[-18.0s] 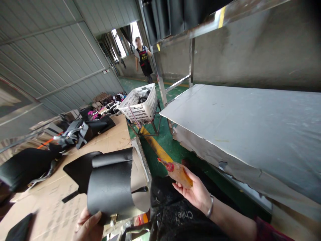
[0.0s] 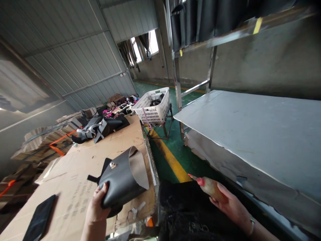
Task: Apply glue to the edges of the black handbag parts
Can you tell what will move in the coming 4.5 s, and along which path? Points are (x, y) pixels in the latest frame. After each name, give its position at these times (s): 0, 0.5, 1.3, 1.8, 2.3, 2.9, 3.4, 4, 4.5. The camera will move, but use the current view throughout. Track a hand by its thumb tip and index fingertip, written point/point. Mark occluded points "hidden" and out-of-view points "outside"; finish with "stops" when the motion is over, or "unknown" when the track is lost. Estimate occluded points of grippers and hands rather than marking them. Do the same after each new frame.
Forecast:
glue squeeze bottle with red nozzle: (211, 188) (188, 168) (175, 157) (177, 163) (180, 176) (176, 161) (182, 184) (184, 183) (183, 189)
black leather handbag body with clasp: (122, 179) (130, 184) (132, 185) (133, 184) (133, 184) (133, 184) (133, 183) (132, 181) (134, 178)
left hand: (109, 184)/(109, 184) (116, 191)/(129, 182) (118, 188)/(134, 183) (119, 186)/(134, 182) (118, 188)/(134, 181) (118, 187)/(134, 182) (119, 186)/(133, 180) (122, 188)/(123, 186) (125, 187)/(125, 181)
right hand: (214, 185)/(211, 182) (190, 167)/(192, 162) (176, 157)/(178, 153) (178, 162)/(180, 158) (183, 175)/(182, 170) (177, 159)/(179, 156) (184, 181)/(184, 178) (185, 178)/(186, 176) (186, 183)/(186, 181)

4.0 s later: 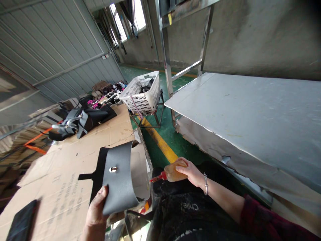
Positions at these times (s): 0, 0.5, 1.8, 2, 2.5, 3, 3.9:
glue squeeze bottle with red nozzle: (174, 173) (174, 180) (182, 165) (184, 161) (183, 159) (176, 160) (163, 152)
black leather handbag body with clasp: (121, 177) (121, 175) (112, 177) (111, 177) (107, 146) (111, 174) (114, 173)
right hand: (175, 169)/(176, 165) (176, 174)/(176, 171) (186, 161)/(183, 159) (187, 157)/(183, 155) (188, 155)/(183, 154) (179, 157)/(179, 154) (164, 149)/(166, 147)

